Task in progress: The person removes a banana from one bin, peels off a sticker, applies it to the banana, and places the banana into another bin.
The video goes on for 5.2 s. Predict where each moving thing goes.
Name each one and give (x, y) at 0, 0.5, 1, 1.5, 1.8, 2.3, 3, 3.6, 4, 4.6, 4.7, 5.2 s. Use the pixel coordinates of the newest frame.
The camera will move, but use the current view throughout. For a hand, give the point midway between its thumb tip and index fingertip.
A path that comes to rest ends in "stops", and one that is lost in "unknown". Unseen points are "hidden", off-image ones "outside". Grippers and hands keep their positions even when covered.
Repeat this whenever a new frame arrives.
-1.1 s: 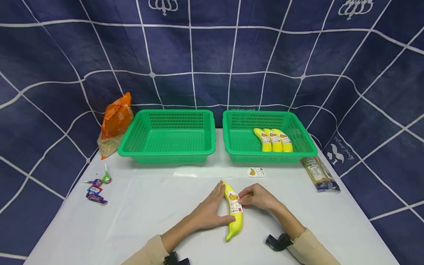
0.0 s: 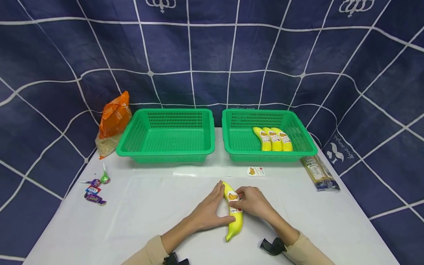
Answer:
yellow banana with sticker: (236, 211) (236, 211) (236, 211) (236, 211) (236, 211) (236, 211) (234, 214) (245, 213) (257, 196) (270, 147) (268, 141) (263, 125)
left hand: (227, 203) (224, 192) (231, 155) (233, 141) stops
right hand: (231, 203) (230, 203) (230, 204) (230, 205) (230, 205) (231, 209) (228, 207) (239, 205) (253, 189) (266, 143) (265, 137) (260, 121)

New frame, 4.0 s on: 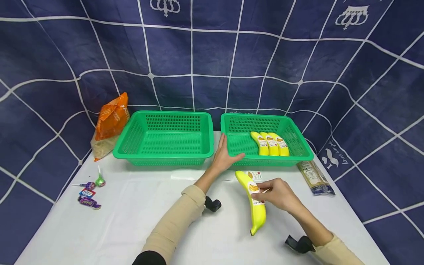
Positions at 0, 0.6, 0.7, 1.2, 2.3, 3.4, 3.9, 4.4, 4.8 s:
yellow banana with sticker: (256, 200) (269, 152) (268, 145) (262, 130) (256, 144) (253, 145) stops
right hand: (252, 193) (266, 147) (265, 141) (259, 126) (254, 140) (253, 143) stops

